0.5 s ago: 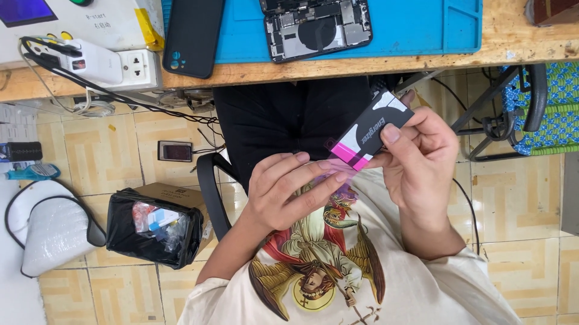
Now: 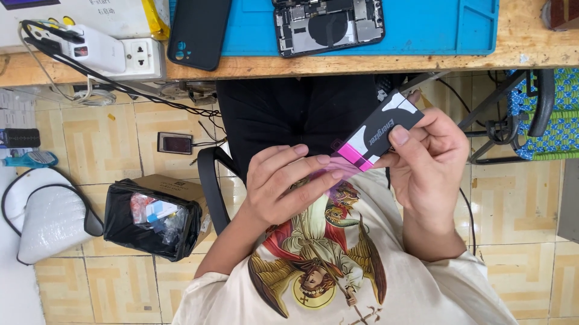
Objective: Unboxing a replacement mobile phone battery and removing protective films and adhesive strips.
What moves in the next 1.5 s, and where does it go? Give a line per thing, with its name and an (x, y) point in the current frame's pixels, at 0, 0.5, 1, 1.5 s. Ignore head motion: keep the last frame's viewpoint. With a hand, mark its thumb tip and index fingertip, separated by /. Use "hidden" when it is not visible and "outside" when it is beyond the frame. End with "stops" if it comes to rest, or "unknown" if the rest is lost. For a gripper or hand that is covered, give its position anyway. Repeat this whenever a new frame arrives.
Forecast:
black and white Energizer phone battery: (381, 131) (385, 128) (388, 128) (363, 122)
translucent pink protective film: (341, 172) (333, 182) (292, 184) (302, 177)
left hand: (338, 177)/(338, 174) (334, 180)/(336, 172) (297, 211)/(303, 195) (299, 199)/(306, 180)
right hand: (397, 132)/(404, 132) (402, 129)/(413, 129) (416, 140)/(407, 138) (371, 130)/(392, 149)

